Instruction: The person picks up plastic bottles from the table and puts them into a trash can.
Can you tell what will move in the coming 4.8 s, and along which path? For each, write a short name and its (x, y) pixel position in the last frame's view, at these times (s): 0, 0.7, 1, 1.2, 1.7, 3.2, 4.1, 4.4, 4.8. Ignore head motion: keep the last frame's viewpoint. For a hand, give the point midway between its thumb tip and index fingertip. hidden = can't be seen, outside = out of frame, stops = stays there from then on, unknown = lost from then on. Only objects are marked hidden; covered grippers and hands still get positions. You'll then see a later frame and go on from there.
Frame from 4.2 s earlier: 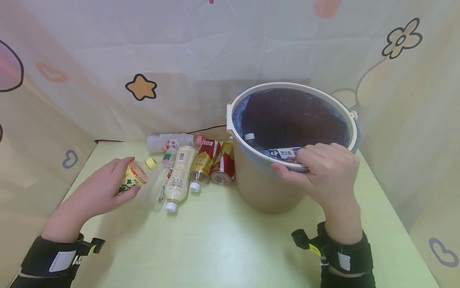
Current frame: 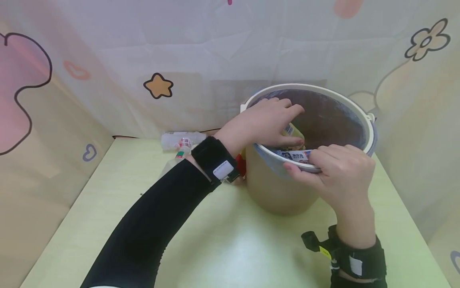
left hand: (300, 129) (300, 126) (298, 119) (290, 113) (232, 109) (182, 167) (178, 168) stops

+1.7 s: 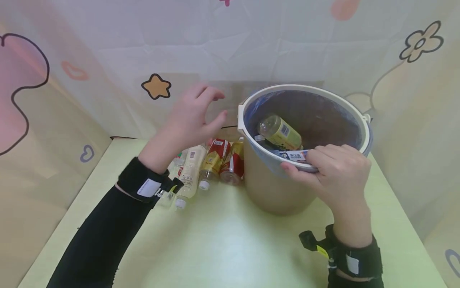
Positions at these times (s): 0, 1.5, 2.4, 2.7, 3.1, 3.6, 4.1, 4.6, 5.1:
clear bottle with red and green label: (175, 166) (175, 166) (176, 169) (174, 168) (174, 168) (173, 168) (172, 156) (178, 131) (194, 109)
left hand: (229, 109) (180, 167) (176, 168) (175, 171) (175, 171) (175, 169) (174, 156) (178, 133) (195, 110)

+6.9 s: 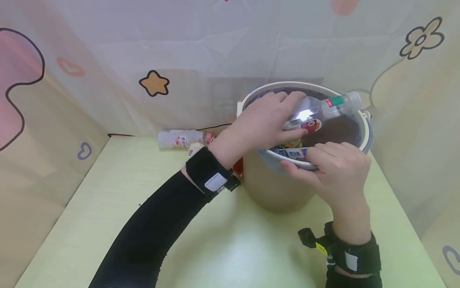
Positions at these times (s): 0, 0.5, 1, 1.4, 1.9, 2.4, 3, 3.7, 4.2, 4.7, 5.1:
cream-colored bottle with white cap: (195, 151) (195, 151) (195, 151) (195, 151) (195, 151) (195, 151) (195, 151) (195, 151) (195, 151) (188, 168) (189, 168)

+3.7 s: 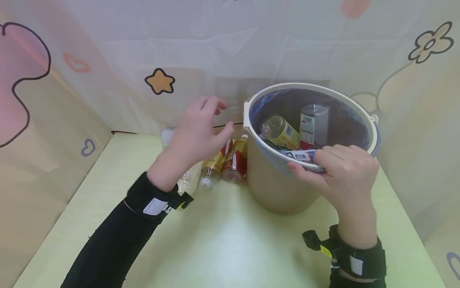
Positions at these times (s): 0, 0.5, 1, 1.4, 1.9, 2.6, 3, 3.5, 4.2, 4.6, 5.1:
cream-colored bottle with white cap: (190, 175) (190, 175) (193, 167) (194, 167) (193, 168) (191, 168) (190, 168) (189, 168) (189, 167) (189, 164) (189, 155)
left hand: (232, 119) (205, 145) (202, 157) (202, 162) (201, 165) (197, 166) (195, 168) (194, 166) (194, 164) (194, 162) (195, 153)

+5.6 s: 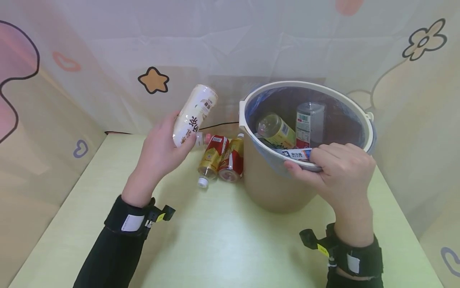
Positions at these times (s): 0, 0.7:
cream-colored bottle with white cap: (188, 126) (237, 97)
left hand: (195, 126) (235, 103)

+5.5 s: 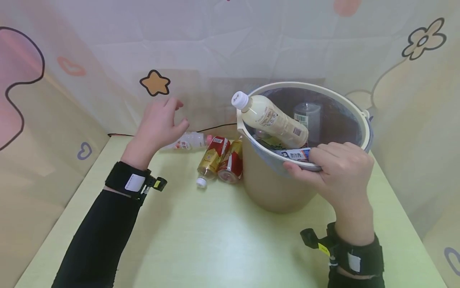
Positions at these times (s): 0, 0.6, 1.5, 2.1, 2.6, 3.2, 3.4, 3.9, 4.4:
translucent bottle with pink cap: (184, 142) (184, 142) (185, 141) (185, 141) (184, 143) (182, 148) (182, 150) (180, 157) (180, 159)
left hand: (190, 115) (184, 130) (191, 141) (191, 142) (191, 145) (188, 151) (187, 154) (186, 158) (186, 161)

